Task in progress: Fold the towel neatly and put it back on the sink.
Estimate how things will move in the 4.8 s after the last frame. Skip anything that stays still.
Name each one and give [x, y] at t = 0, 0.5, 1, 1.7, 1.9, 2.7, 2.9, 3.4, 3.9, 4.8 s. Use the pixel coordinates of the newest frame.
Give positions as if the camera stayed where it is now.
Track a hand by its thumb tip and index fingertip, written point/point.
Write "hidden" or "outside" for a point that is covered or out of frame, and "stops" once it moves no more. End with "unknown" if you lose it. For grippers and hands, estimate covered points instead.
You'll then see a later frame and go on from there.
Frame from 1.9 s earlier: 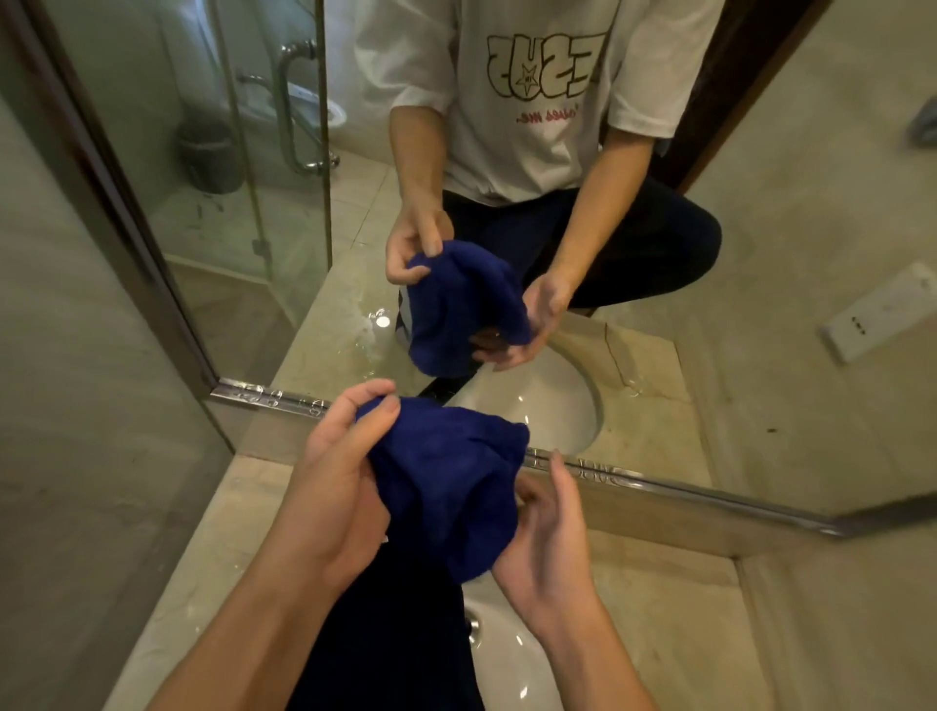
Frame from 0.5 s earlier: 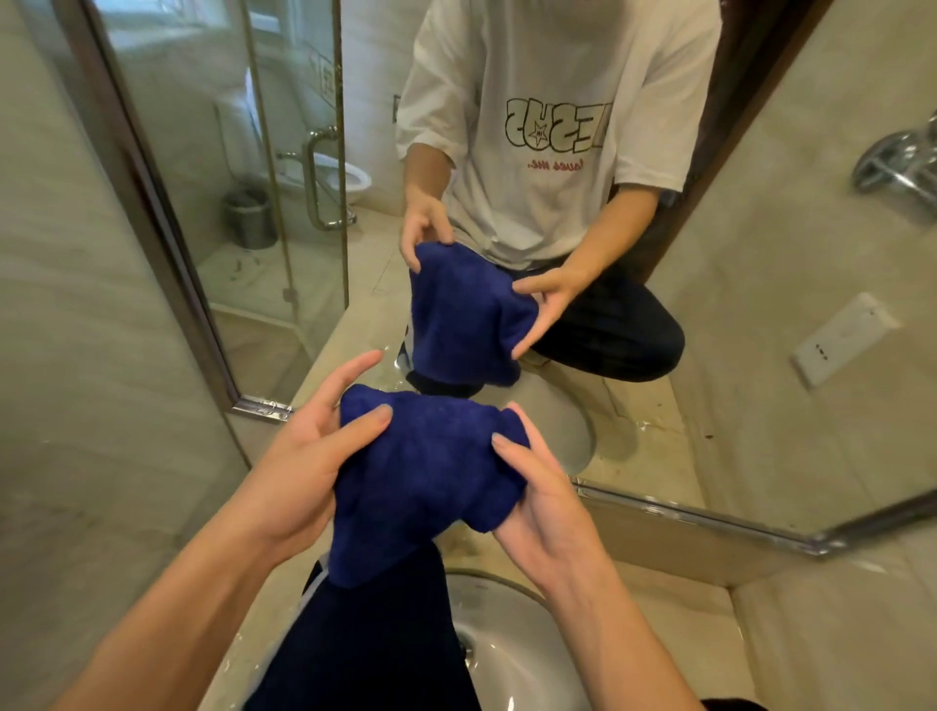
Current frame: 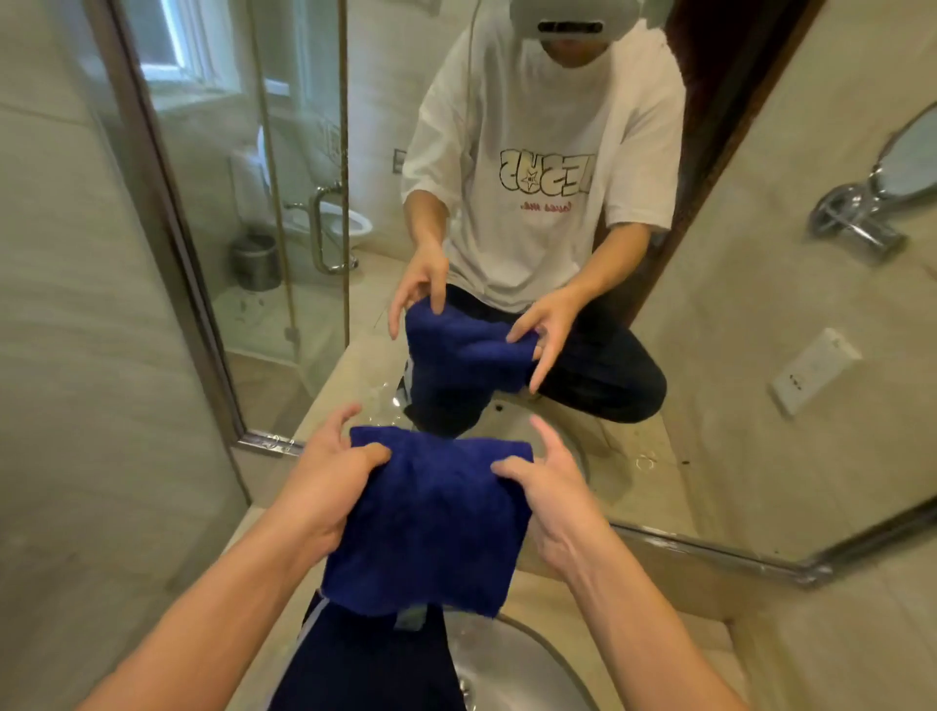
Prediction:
blue towel: [429, 520] [442, 479] [455, 385] [396, 469] [366, 474] [274, 373] [254, 307] [293, 322] [389, 221] [459, 145]
left hand: [385, 448]/[369, 392] [380, 447]/[400, 423] [376, 405]/[376, 389] [320, 430]/[358, 424] [287, 432]/[325, 417] [196, 367]/[214, 356] [193, 286]/[195, 271] [266, 294]/[218, 300] [345, 179]/[281, 206] [398, 78]/[404, 174]
right hand: [487, 467]/[523, 409] [501, 450]/[496, 420] [498, 429]/[506, 412] [488, 434]/[464, 450] [447, 426]/[420, 429] [344, 376]/[329, 366] [307, 298]/[317, 295] [328, 303]/[358, 323] [448, 206]/[465, 255] [536, 103]/[523, 176]

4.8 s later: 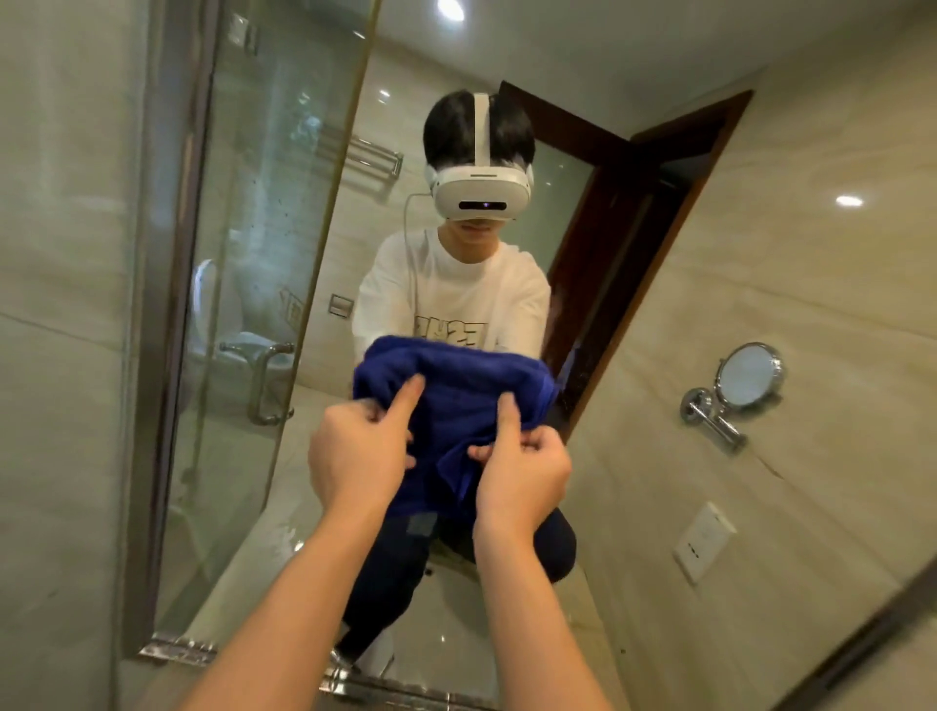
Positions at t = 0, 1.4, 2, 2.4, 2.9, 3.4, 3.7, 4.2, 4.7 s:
blue towel: [454, 415] [640, 384] [596, 523] [718, 431] [706, 461] [691, 568] [864, 399] [705, 591] [740, 601]
left hand: [414, 369]/[408, 430] [631, 315]/[581, 323] [588, 478]/[560, 477] [720, 367]/[672, 365] [714, 413]/[674, 398] [679, 513]/[650, 506] [905, 329]/[837, 316] [700, 552]/[665, 543] [716, 555]/[683, 560]
right hand: [511, 394]/[500, 439] [710, 339]/[717, 359] [642, 488]/[653, 480] [782, 389]/[779, 406] [751, 426]/[755, 436] [730, 529]/[734, 539] outside [735, 565]/[742, 564] [778, 569]/[795, 583]

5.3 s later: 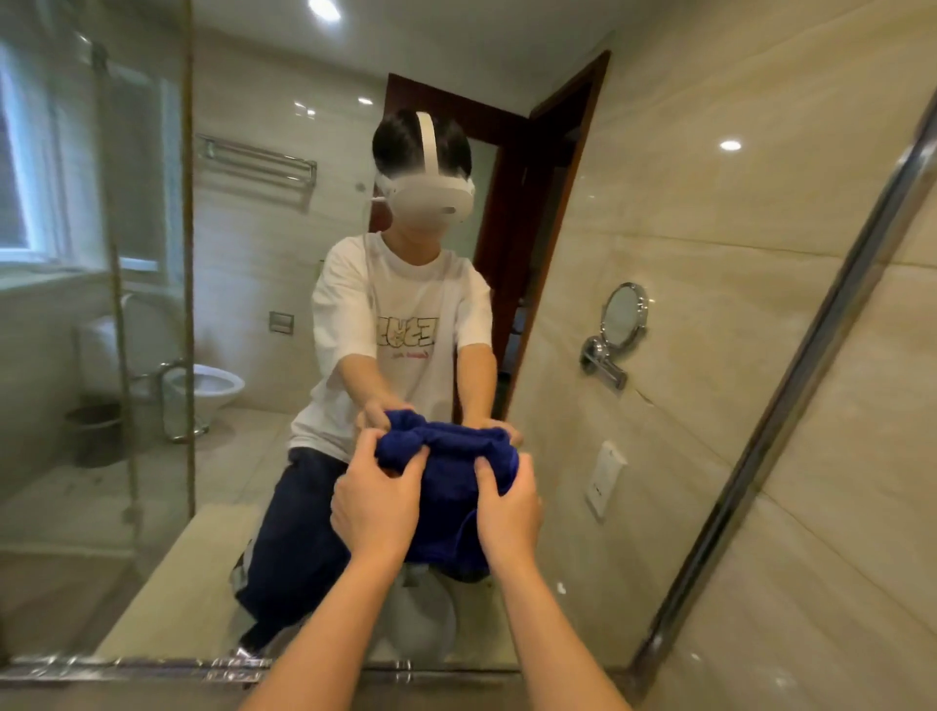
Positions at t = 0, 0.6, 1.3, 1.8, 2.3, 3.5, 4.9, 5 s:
blue towel: [448, 493] [502, 408] [523, 498] [392, 460] [223, 518] [434, 562] [482, 314] [487, 269]
left hand: [422, 443]/[400, 446] [474, 353]/[451, 358] [492, 472]/[465, 486] [359, 418]/[342, 424] [185, 474]/[157, 480] [389, 509]/[401, 507] [438, 253]/[398, 240] [442, 197]/[400, 190]
right hand: [481, 460]/[491, 463] [549, 362]/[555, 370] [560, 471]/[564, 472] [451, 419]/[455, 420] [280, 477]/[288, 480] [487, 522]/[482, 520] [535, 267]/[579, 262] [532, 218]/[572, 211]

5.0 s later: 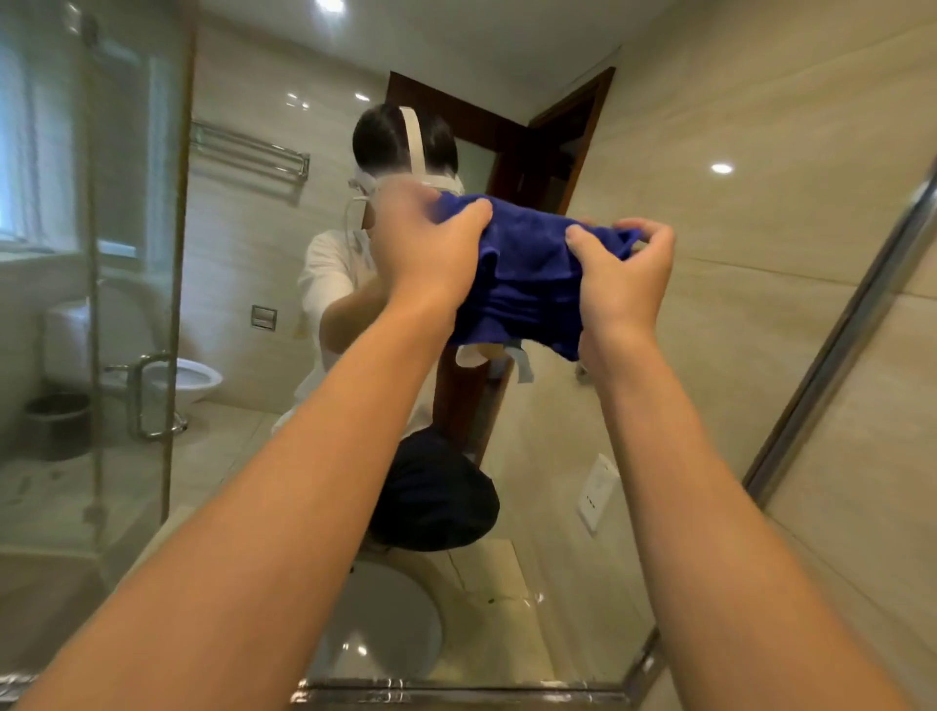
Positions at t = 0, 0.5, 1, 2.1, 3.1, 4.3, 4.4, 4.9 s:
blue towel: [524, 276] [356, 496] [333, 366] [390, 545] outside [13, 696] [17, 688] [114, 691]
left hand: [486, 199]/[442, 188] [326, 458]/[291, 460] [286, 307]/[243, 301] [357, 526]/[328, 518] outside outside outside [73, 686]/[69, 690]
right hand: [573, 226]/[615, 222] [402, 457]/[431, 451] [392, 327]/[427, 328] [440, 521]/[463, 515] [62, 699]/[114, 666] [44, 680]/outside [44, 678]/[17, 699] [134, 688]/[113, 707]

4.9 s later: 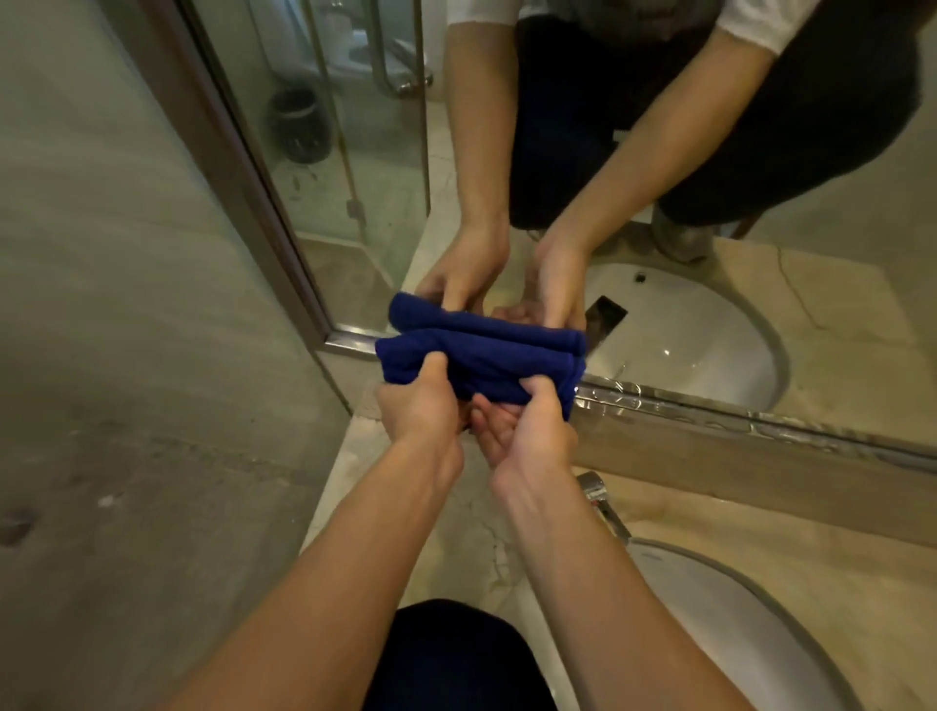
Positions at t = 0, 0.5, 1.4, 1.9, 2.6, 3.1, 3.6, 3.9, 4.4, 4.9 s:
blue towel: [482, 369] [410, 358] [618, 399] [497, 372] [779, 429] [611, 395] [634, 406] [723, 420] [865, 455] [798, 437]
left hand: [439, 356]/[432, 358] [372, 341]/[366, 336] [573, 390]/[558, 382] [453, 359]/[435, 372] [741, 422]/[703, 415] [556, 388]/[559, 385] [585, 382]/[556, 392] [671, 407]/[640, 411] [812, 442]/[785, 437] [758, 424]/[721, 418]
right hand: [508, 372]/[487, 386] [446, 356]/[431, 379] [661, 402]/[631, 410] [545, 386]/[530, 393] [839, 436]/[813, 451] [658, 412]/[638, 423] [688, 418]/[688, 434] [781, 432]/[781, 450] [917, 452]/[892, 472] [857, 446]/[843, 462]

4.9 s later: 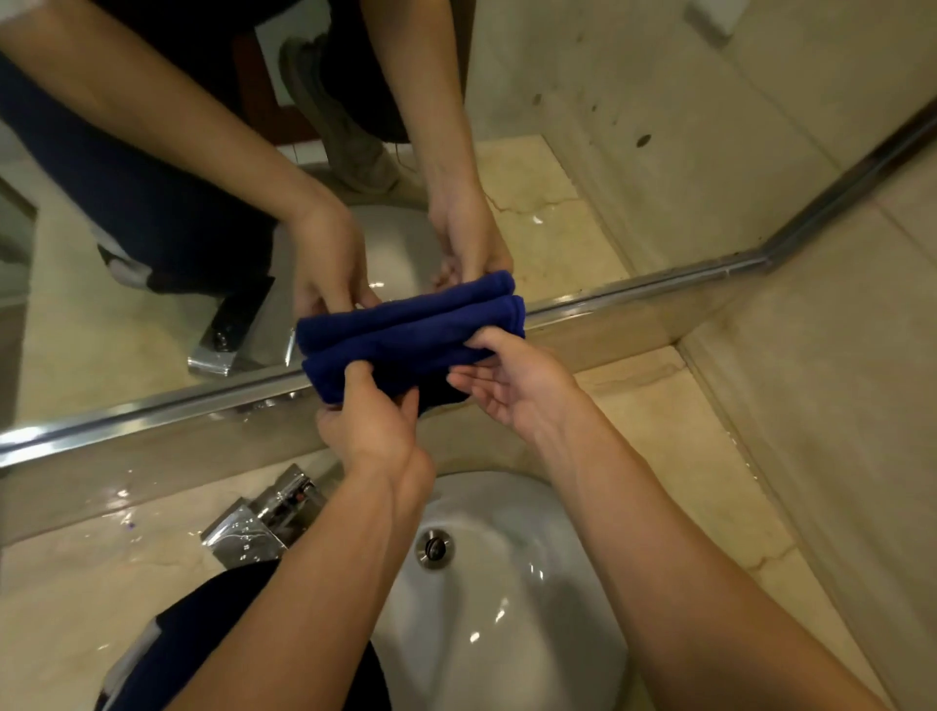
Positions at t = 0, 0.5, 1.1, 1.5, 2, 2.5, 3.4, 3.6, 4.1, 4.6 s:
blue towel: [414, 353] [513, 327] [482, 335] [519, 320] [662, 283] [707, 366] [802, 300] [762, 262] [717, 284] [685, 338]
left hand: [367, 361]/[349, 365] [474, 333]/[450, 345] [443, 345]/[440, 351] [482, 328]/[466, 335] [631, 287]/[610, 300] [684, 375]/[667, 355] [775, 312]/[749, 292] [751, 259]/[722, 248] [705, 287]/[705, 286] [661, 355]/[651, 345]
right hand: [460, 339]/[459, 357] [559, 318]/[569, 330] [526, 320]/[511, 323] [571, 302]/[564, 316] [697, 289]/[687, 289] [746, 375]/[741, 361] [845, 309]/[853, 282] [793, 260]/[805, 257] [754, 256]/[774, 268] [724, 311]/[745, 300]

